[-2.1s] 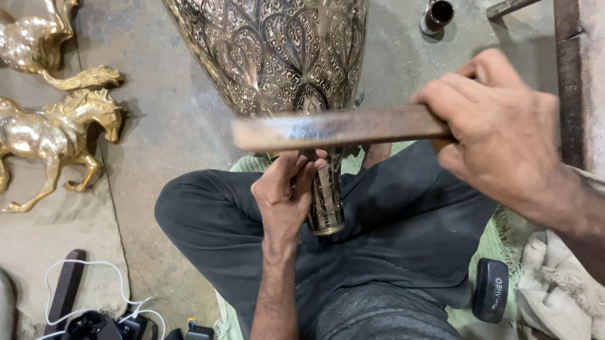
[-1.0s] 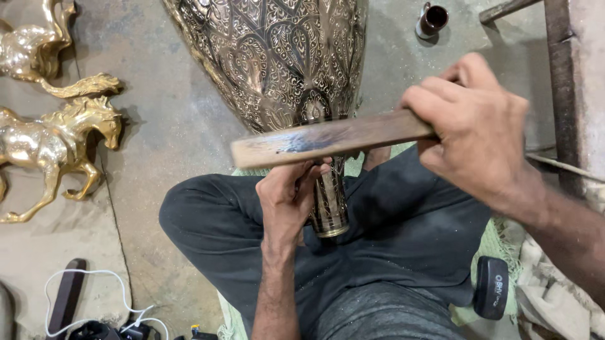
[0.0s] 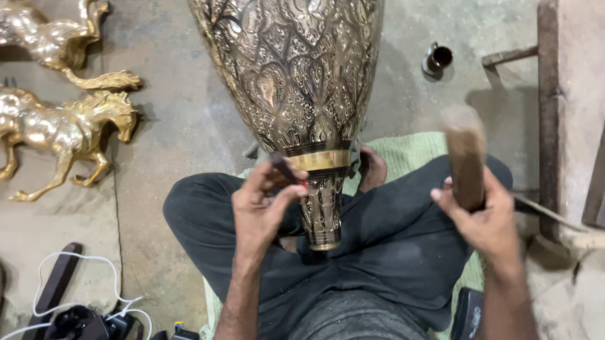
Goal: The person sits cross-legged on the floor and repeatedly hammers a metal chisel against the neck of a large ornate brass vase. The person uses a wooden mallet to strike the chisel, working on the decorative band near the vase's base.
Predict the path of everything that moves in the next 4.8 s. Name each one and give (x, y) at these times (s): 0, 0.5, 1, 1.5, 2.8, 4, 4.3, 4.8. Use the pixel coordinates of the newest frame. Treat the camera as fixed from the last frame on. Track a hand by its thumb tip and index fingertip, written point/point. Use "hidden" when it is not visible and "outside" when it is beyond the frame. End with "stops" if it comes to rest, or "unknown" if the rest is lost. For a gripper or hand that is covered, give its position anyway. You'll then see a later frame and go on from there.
wooden mallet stick: (466, 165) (414, 158) (387, 165) (380, 151) (384, 154) (385, 159) (390, 178) (421, 168)
metal chisel: (287, 172) (329, 178) (329, 185) (327, 183) (328, 189) (348, 188) (344, 193) (342, 190)
left hand: (298, 185)/(286, 159) (328, 190)/(328, 166) (326, 188)/(330, 171) (331, 190)/(330, 166) (328, 200)/(329, 176) (341, 203)/(343, 177) (335, 203)/(344, 179) (335, 201)/(338, 179)
right hand: (433, 194)/(447, 180) (423, 193)/(428, 174) (441, 165)/(432, 151) (434, 168)/(430, 148) (433, 175)/(432, 156) (432, 183)/(425, 161) (429, 186)/(428, 170) (445, 183)/(440, 166)

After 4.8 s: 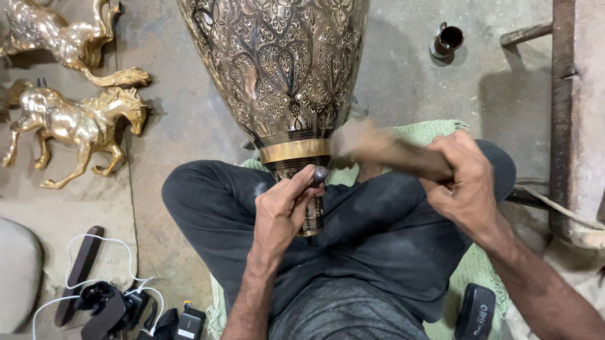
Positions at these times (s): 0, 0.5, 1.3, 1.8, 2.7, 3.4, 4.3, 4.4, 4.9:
wooden mallet stick: (402, 156) (382, 146) (346, 157) (359, 145) (360, 164) (374, 165) (373, 154) (378, 148) (381, 132)
metal chisel: (318, 178) (299, 179) (287, 194) (301, 181) (299, 192) (298, 189) (307, 185) (307, 185) (322, 178)
left hand: (311, 189)/(312, 167) (305, 185)/(298, 166) (300, 187)/(288, 177) (307, 186)/(299, 171) (304, 183)/(300, 176) (305, 184)/(299, 172) (305, 188)/(305, 177) (300, 189)/(306, 174) (313, 190)/(315, 166)
right hand: (428, 173)/(422, 154) (432, 160)/(420, 137) (402, 141)/(398, 133) (397, 159)/(406, 139) (403, 176)/(409, 162) (425, 166)/(419, 148) (426, 138)/(415, 131) (427, 138)/(417, 132) (431, 141)/(421, 126)

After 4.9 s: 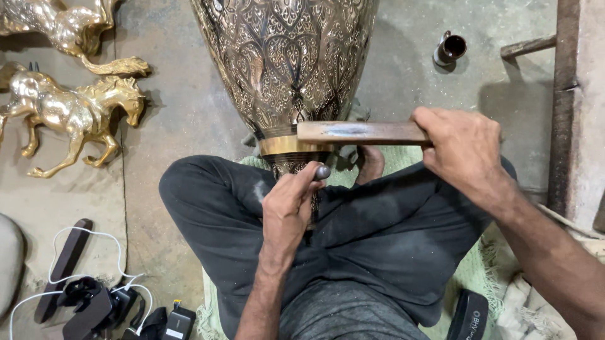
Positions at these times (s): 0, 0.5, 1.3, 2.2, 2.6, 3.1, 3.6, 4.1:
wooden mallet stick: (380, 133) (393, 151) (408, 199) (372, 186) (389, 193) (368, 188) (370, 192) (386, 182)
metal chisel: (320, 175) (318, 176) (315, 163) (315, 168) (319, 172) (313, 174) (307, 173) (312, 172)
left hand: (311, 186)/(314, 162) (314, 183)/(314, 161) (307, 182)/(317, 153) (307, 186)/(316, 161) (285, 190)/(318, 163) (302, 188)/(311, 163) stops
right hand: (428, 143)/(419, 128) (426, 153)/(424, 139) (395, 256)/(406, 241) (384, 230)/(393, 209) (376, 231)/(389, 215) (378, 235)/(387, 213) (384, 231)/(397, 213) (378, 224)/(391, 211)

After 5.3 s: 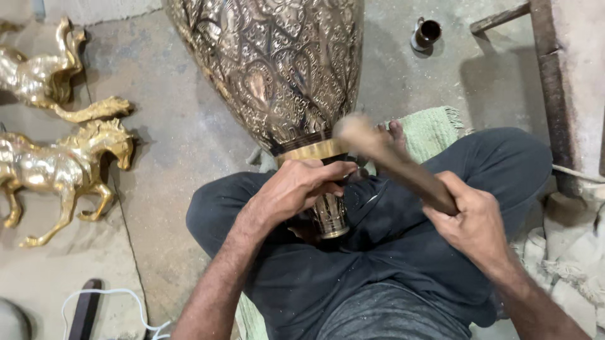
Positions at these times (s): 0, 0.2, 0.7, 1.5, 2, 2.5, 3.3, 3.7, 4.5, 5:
wooden mallet stick: (405, 170) (405, 174) (394, 186) (397, 181) (381, 151) (367, 173) (369, 148) (372, 174) (357, 153) (370, 160)
metal chisel: (348, 175) (348, 176) hidden hidden (309, 199) (311, 201) (315, 198) (317, 202) (312, 200) (313, 206)
left hand: (321, 194)/(352, 166) (321, 195)/(351, 169) (324, 189)/(351, 172) (332, 196)/(335, 178) (318, 207)/(311, 186) (315, 206)/(314, 190) (319, 206)/(316, 189) (318, 208)/(321, 201) (320, 212)/(315, 193) (324, 215)/(318, 194)
right hand: (419, 204)/(430, 194) (425, 200)/(436, 192) (428, 204)/(430, 192) (430, 195)/(436, 182) (431, 175)/(436, 152) (426, 161)/(410, 148) (421, 170)/(416, 161) (436, 174)/(412, 149) (432, 175)/(416, 161) (421, 164)/(417, 151)

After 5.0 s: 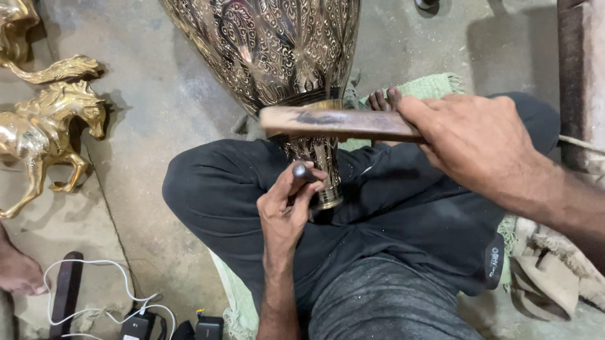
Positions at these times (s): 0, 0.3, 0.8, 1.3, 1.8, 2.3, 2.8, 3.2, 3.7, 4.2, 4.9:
wooden mallet stick: (364, 125) (347, 146) (333, 131) (340, 159) (335, 157) (376, 121) (396, 111) (368, 100) (333, 141) (314, 160) (328, 146)
metal chisel: (302, 174) (304, 176) (301, 174) (302, 175) (302, 176) (303, 176) (285, 174) (296, 175) (302, 178) hidden hidden
left hand: (314, 183)/(307, 161) (309, 182)/(299, 154) (312, 184)/(304, 162) (307, 184)/(309, 173) (307, 182)/(312, 174) (311, 185)/(306, 165) (308, 177)/(289, 164) (313, 175)/(294, 164) (316, 175)/(299, 166) (316, 180)/(306, 177) (321, 177)/(306, 175)
right hand: (418, 128)/(415, 113) (415, 133)/(400, 127) (418, 145)/(396, 130) (406, 154)/(387, 130) (412, 146)/(391, 125) (433, 130)/(414, 105) (438, 129)/(439, 99) (428, 92)/(422, 78) (408, 118)/(389, 103) (404, 122)/(386, 109) (409, 121)/(405, 110)

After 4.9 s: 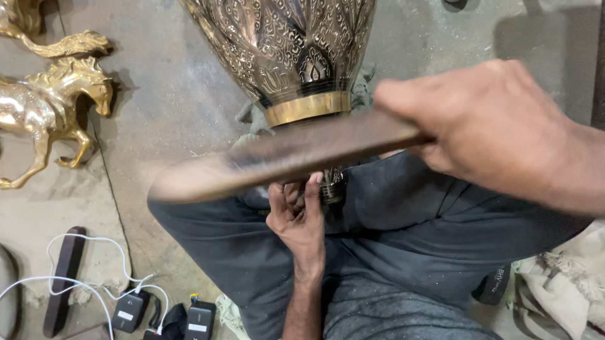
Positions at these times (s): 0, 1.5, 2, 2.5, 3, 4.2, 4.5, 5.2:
wooden mallet stick: (317, 149) (304, 146) (323, 167) (404, 86) (444, 189) (427, 195) (421, 198) (408, 194)
metal chisel: hidden (293, 183) (273, 170) (250, 157) (330, 161) (326, 161) (326, 166) (321, 171)
left hand: (313, 178)/(298, 175) (313, 185)/(298, 174) (310, 186)/(297, 181) (271, 170)/(248, 145) (319, 173)/(331, 147) (318, 176)/(328, 147) (316, 180)/(328, 155) (316, 181)/(323, 164)
right hand: (408, 129)/(404, 116) (410, 140)/(403, 120) (405, 143)/(408, 131) (464, 189)/(478, 132) (434, 255)/(461, 237) (431, 251)/(452, 225) (430, 249)/(451, 227) (425, 244)/(449, 225)

